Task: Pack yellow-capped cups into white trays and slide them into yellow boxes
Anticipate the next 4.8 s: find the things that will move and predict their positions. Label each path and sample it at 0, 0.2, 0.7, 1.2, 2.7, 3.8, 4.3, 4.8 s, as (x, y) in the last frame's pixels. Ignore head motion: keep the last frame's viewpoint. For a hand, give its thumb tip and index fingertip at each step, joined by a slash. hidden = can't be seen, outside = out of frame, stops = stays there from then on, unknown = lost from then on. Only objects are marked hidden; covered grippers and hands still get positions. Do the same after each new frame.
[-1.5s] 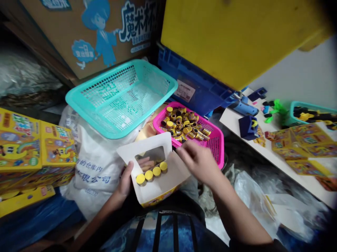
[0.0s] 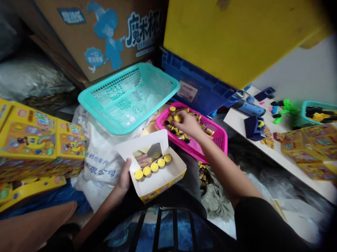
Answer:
yellow-capped cup: (177, 119) (173, 160) (139, 186) (138, 185) (145, 183) (147, 183) (140, 183) (139, 182)
yellow-capped cup: hidden hidden hidden hidden (239, 189) (169, 175) (148, 179) (148, 179)
left hand: (132, 157)/(147, 156) (132, 157)/(148, 157) (129, 159)/(146, 160) (127, 160)/(145, 155) (138, 157)/(149, 154) (139, 158)/(152, 158) (132, 157)/(147, 158) (130, 158)/(147, 157)
right hand: (175, 124)/(175, 119) (175, 161)/(167, 154) (155, 160)/(156, 160) (184, 125)/(180, 121) (233, 187)/(235, 188) (174, 182)/(165, 174) (163, 165)/(157, 157) unknown

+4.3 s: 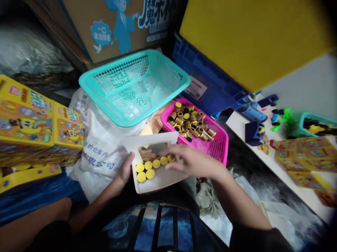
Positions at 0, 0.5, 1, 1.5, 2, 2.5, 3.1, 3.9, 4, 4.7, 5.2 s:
yellow-capped cup: hidden hidden hidden (193, 136) (192, 158) (178, 165) (167, 171) (165, 168) stops
yellow-capped cup: hidden hidden hidden hidden hidden hidden hidden hidden (187, 130) (184, 151) (172, 166)

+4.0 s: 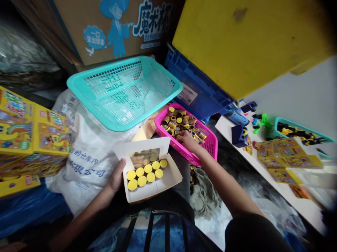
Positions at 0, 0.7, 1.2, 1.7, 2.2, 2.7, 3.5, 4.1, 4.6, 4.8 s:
yellow-capped cup: (180, 134) (179, 155) (167, 171) (167, 170) (167, 171) (166, 173) stops
yellow-capped cup: hidden hidden hidden (186, 132) (133, 196) stops
yellow-capped cup: hidden hidden hidden hidden hidden (178, 132) (149, 185) (143, 192) stops
yellow-capped cup: hidden hidden hidden hidden hidden hidden hidden hidden (183, 134) (192, 137)
left hand: (126, 157)/(143, 152) (126, 158)/(142, 158) (125, 158)/(143, 157) (126, 158)/(143, 157) (128, 159)/(144, 157) (126, 158)/(142, 156) (127, 159)/(144, 158) (126, 158)/(142, 154) (125, 159)/(142, 156) (125, 158)/(143, 159)
right hand: (179, 143)/(176, 142) (181, 158)/(173, 151) (171, 156)/(172, 155) (184, 139)/(181, 133) (137, 192)/(128, 197) (180, 133)/(177, 132) (153, 188)/(144, 192) (181, 136)/(185, 142) (182, 139)/(178, 129) (191, 143)/(186, 132)

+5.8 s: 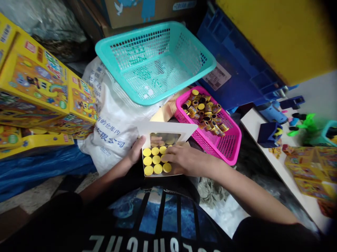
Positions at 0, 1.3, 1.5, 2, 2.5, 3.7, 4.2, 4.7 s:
white and yellow carton with window lid: (164, 150) (164, 151) (165, 152) (166, 156) (167, 152) (162, 155) (157, 155) hidden
yellow-capped cup: (147, 161) (148, 160) (148, 160) (148, 160) (149, 160) (144, 158) (141, 158) hidden
yellow-capped cup: hidden hidden hidden (182, 157) (182, 156) (178, 156) (175, 156) hidden
yellow-capped cup: (148, 170) (149, 171) (148, 170) (149, 170) (150, 169) (144, 168) (141, 167) hidden
yellow-capped cup: (158, 169) (159, 169) (158, 169) (158, 169) (159, 168) (154, 167) (150, 167) hidden
yellow-capped cup: (167, 167) (167, 168) (167, 167) (167, 168) (168, 167) (163, 166) (159, 166) hidden
yellow-capped cup: hidden (176, 165) (176, 167) (176, 166) (177, 165) (172, 165) (168, 165) hidden
yellow-capped cup: hidden hidden hidden (193, 107) (229, 139) (180, 165) (177, 166) hidden
left hand: (145, 136)/(161, 139) (145, 135)/(160, 137) (145, 135)/(160, 137) (146, 135)/(159, 134) (147, 134)/(159, 136) (142, 132)/(156, 136) (138, 133)/(151, 137) unknown
right hand: (172, 174)/(161, 167) (178, 166)/(172, 171) (182, 166)/(171, 162) (191, 113)/(192, 105) (233, 142)/(217, 132) (216, 110)/(217, 113) (202, 126)/(202, 127) (192, 97)/(194, 89)

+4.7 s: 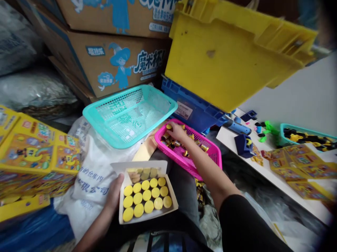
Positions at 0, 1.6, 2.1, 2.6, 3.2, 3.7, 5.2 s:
yellow-capped cup: hidden (152, 183) (156, 183) (154, 183) (146, 178) (145, 178) hidden
yellow-capped cup: hidden (160, 182) (164, 182) (162, 181) (153, 174) (152, 175) hidden
yellow-capped cup: hidden (153, 194) (157, 193) (156, 193) (150, 187) hidden hidden
yellow-capped cup: hidden (162, 193) (166, 192) (164, 190) (156, 182) (156, 182) hidden
yellow-capped cup: hidden (146, 207) (150, 206) (150, 207) (146, 200) hidden hidden
yellow-capped cup: hidden (165, 203) (169, 202) (167, 201) (163, 195) (160, 190) hidden
yellow-capped cup: (169, 127) (125, 186) (128, 185) (127, 188) (122, 191) (123, 191) hidden
yellow-capped cup: hidden (199, 164) (217, 178) (174, 186) (154, 197) (133, 186) hidden
right hand: (168, 129)/(168, 122) (206, 160)/(194, 158) (226, 182)/(214, 174) (179, 188)/(172, 174) (154, 205)/(155, 187) (129, 195)/(129, 186) (173, 182)/(175, 174)

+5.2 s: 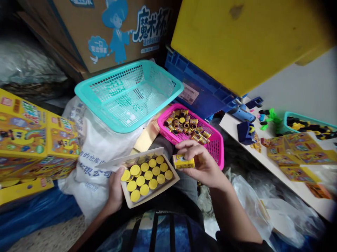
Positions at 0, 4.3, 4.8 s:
yellow-capped cup: hidden (190, 122) (188, 153)
right hand: (181, 169)/(185, 161) (189, 116)/(190, 116) (184, 162)/(189, 146)

